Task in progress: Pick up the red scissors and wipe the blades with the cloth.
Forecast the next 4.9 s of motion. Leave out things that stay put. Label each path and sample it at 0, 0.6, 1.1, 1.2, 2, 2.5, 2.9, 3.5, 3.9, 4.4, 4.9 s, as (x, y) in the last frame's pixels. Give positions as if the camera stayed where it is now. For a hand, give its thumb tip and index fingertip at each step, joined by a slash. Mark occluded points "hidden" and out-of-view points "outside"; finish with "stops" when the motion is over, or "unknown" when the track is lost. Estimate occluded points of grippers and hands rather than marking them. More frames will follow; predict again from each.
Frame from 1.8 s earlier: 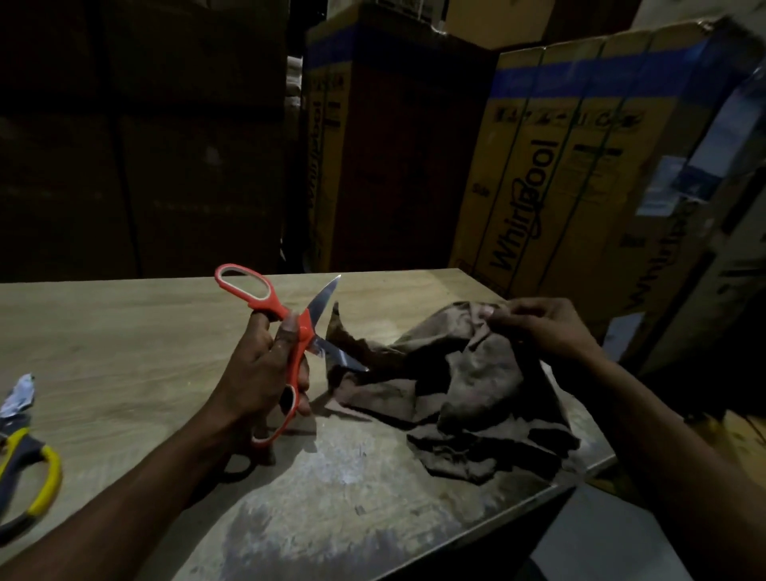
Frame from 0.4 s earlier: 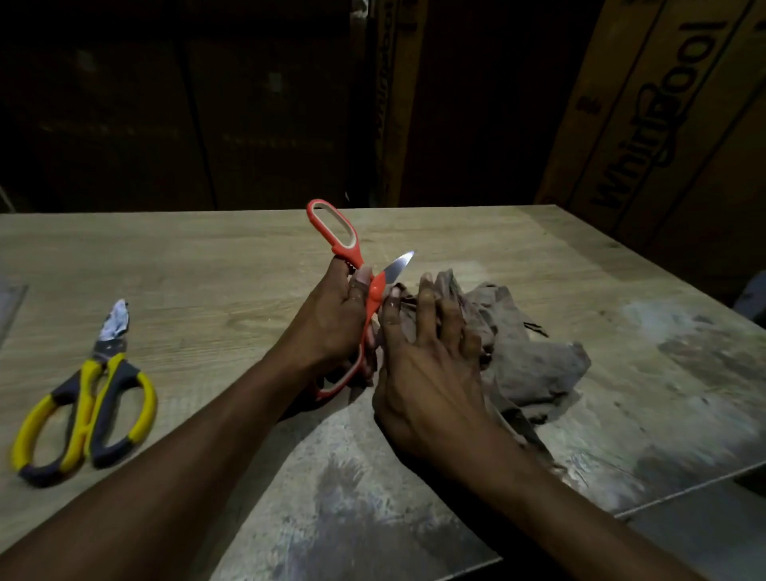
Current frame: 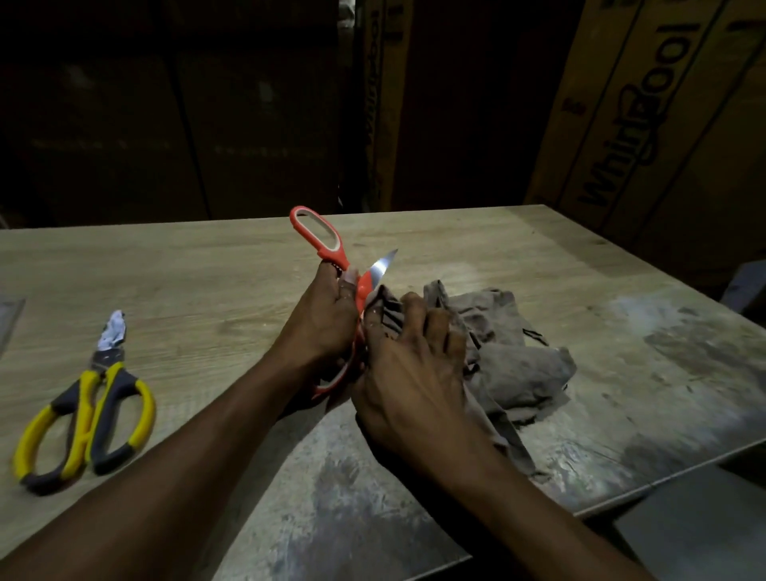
red-handled scissors: (363, 289) (366, 292) (377, 297) (376, 297) (368, 296) (369, 292) (367, 294) (366, 296) (364, 294) (370, 304) (381, 304)
grey-brown cloth rag: (491, 357) (503, 348) (483, 324) (482, 327) (491, 350) (495, 353) (493, 346) (513, 358) (609, 370) (489, 332) (485, 352)
left hand: (363, 256)/(367, 283) (357, 268)/(365, 293) (371, 266)/(376, 290) (368, 267)/(370, 290) (364, 269)/(367, 283) (363, 269)/(364, 284) (363, 274)/(361, 290) (360, 284)/(361, 292) (358, 280)/(359, 290) (365, 278)/(365, 305) (376, 277)/(377, 304)
right hand: (359, 361)/(376, 291) (399, 334)/(396, 324) (401, 297)/(403, 300) (418, 290)/(414, 292) (374, 341)/(388, 281) (382, 335)/(384, 285) (384, 331)/(386, 279) (413, 362)/(389, 309) (492, 364)/(488, 335) (387, 323)/(392, 317) (421, 301)/(427, 308)

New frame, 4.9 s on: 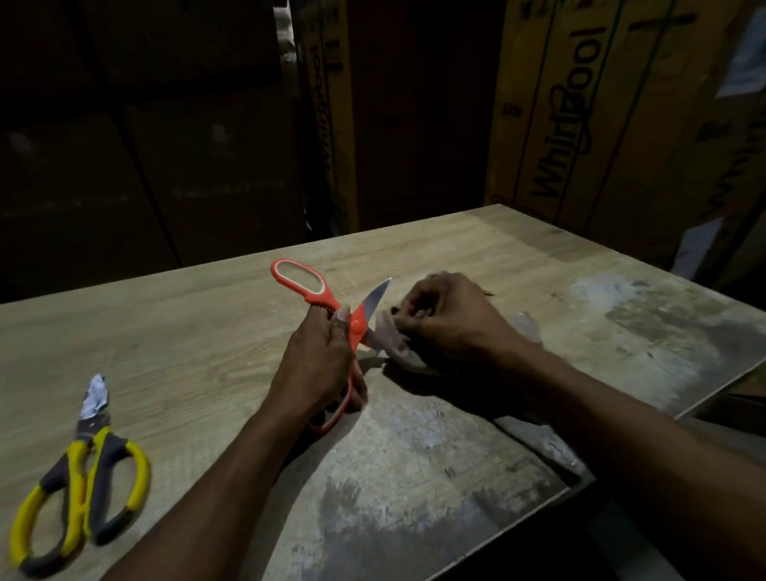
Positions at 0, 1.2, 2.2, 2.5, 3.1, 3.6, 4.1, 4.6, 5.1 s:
grey-brown cloth rag: (461, 353) (478, 365) (474, 354) (472, 353) (501, 367) (498, 365) (461, 369) (464, 363) (472, 353)
right hand: (395, 316)/(401, 321) (373, 373)/(362, 317) (368, 369)/(366, 311) (365, 367)/(363, 311) (399, 378)/(397, 332) (398, 380)/(394, 339) (394, 316)/(390, 311) (398, 326)/(401, 323) (407, 340)/(425, 332)

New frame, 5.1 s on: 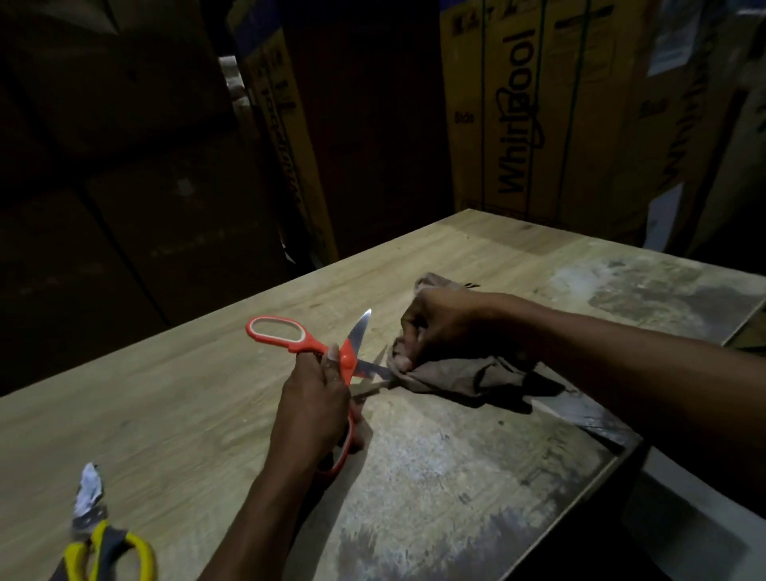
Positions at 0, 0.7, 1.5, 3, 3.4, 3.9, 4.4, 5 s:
red-handled scissors: (347, 359) (346, 358) (389, 434) (430, 474) (434, 442) (397, 328) (373, 326) (398, 332)
grey-brown cloth rag: (467, 365) (504, 337) (516, 331) (517, 325) (517, 325) (517, 325) (517, 325) (523, 325)
left hand: (332, 345)/(344, 365) (339, 341)/(347, 361) (380, 430)/(390, 393) (448, 451)/(417, 472) (446, 417)/(427, 461) (406, 310)/(401, 333) (377, 327)/(377, 318) (403, 322)/(398, 321)
right hand: (399, 367)/(415, 354) (445, 301)/(451, 314) (503, 301)/(500, 294) (522, 312)/(514, 307) (524, 302)/(518, 298) (566, 276)/(560, 273) (567, 294)/(591, 326) (577, 286)/(585, 299)

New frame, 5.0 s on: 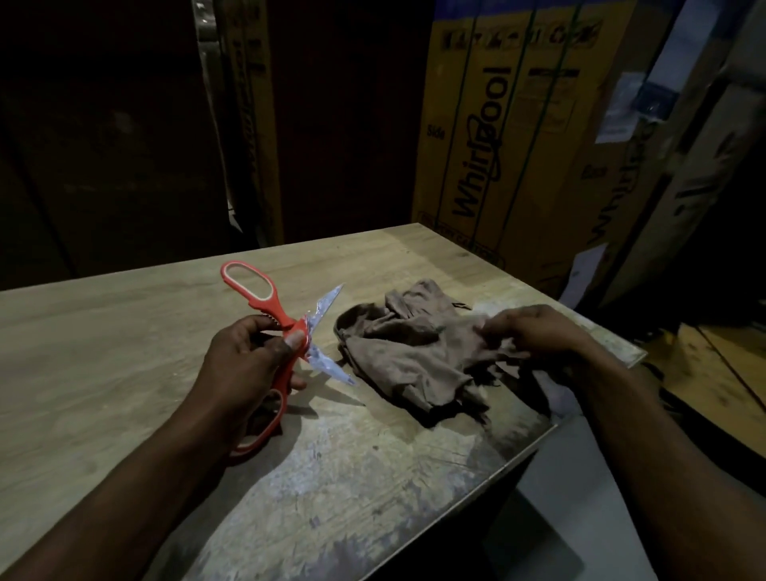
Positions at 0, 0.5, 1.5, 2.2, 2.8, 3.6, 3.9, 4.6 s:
red-handled scissors: (297, 339) (283, 361) (273, 360) (270, 359) (269, 361) (263, 359) (261, 353) (247, 318)
grey-brown cloth rag: (425, 353) (419, 371) (400, 359) (399, 365) (396, 359) (397, 354) (394, 351) (406, 350)
left hand: (303, 331)/(301, 327) (280, 353)/(282, 358) (279, 363)/(282, 356) (272, 363)/(279, 357) (274, 362)/(278, 364) (268, 356)/(274, 363) (268, 352)/(272, 358) (255, 322)/(257, 308)
right hand: (480, 326)/(483, 339) (359, 322)/(358, 318) (304, 408)/(294, 353) (288, 368)/(289, 316) (295, 397)/(292, 350) (291, 394)/(290, 360) (290, 390)/(294, 373) (436, 323)/(436, 320)

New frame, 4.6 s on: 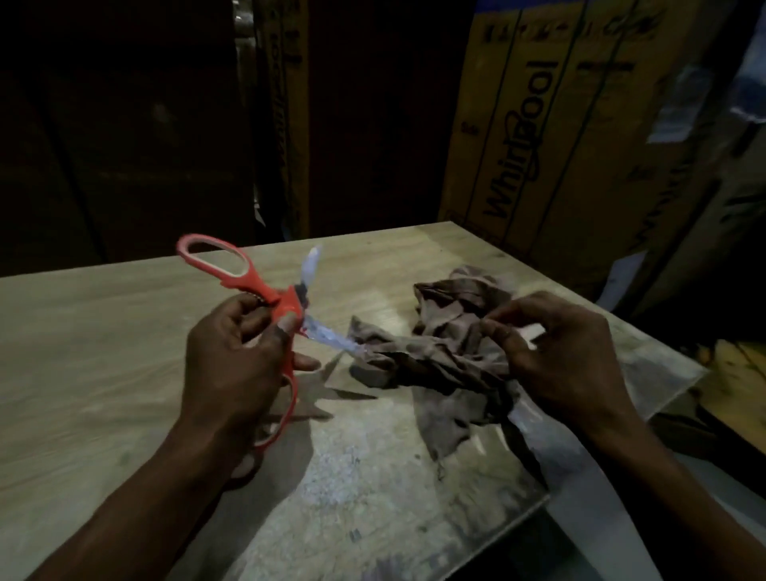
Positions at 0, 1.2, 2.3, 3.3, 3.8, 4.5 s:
red-handled scissors: (288, 310) (326, 355) (318, 361) (323, 362) stops
grey-brown cloth rag: (452, 353) (476, 365) (452, 370) (470, 358) (462, 357) (449, 364)
left hand: (297, 315)/(298, 301) (332, 357)/(332, 337) (330, 361)/(325, 350) (330, 369)/(330, 377) (337, 368)/(332, 374) (341, 368)/(331, 377)
right hand: (486, 326)/(487, 323) (370, 367)/(359, 330) (357, 412)/(341, 343) (367, 341)/(365, 318) (368, 348)/(372, 310) (364, 372)/(349, 352)

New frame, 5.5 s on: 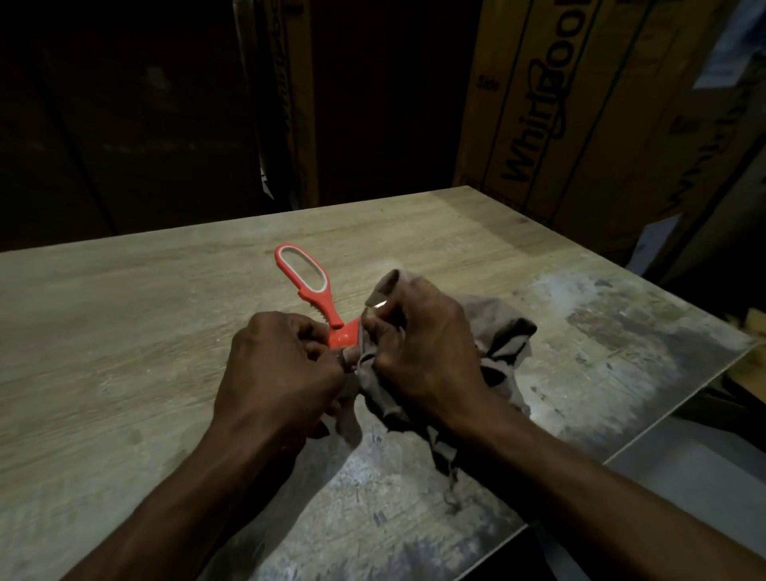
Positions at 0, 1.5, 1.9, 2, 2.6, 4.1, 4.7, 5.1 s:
red-handled scissors: (343, 337) (345, 333) (362, 318) (373, 325) (372, 318) (346, 332) stops
grey-brown cloth rag: (473, 347) (512, 331) (543, 323) (542, 323) (488, 327) (486, 333) (501, 329) (528, 319)
left hand: (359, 345)/(354, 349) (360, 336)/(352, 342) (378, 329)/(375, 328) (389, 337)/(384, 335) (386, 330)/(376, 324) (356, 339)/(363, 330) (353, 342)/(362, 338) (354, 344)/(355, 338)
right hand: (374, 314)/(383, 320) (444, 262)/(441, 273) (572, 247)/(590, 199) (572, 264)/(631, 177) (575, 298)/(594, 345) (394, 393)/(358, 313) (405, 374)/(373, 301) (412, 343)/(393, 280)

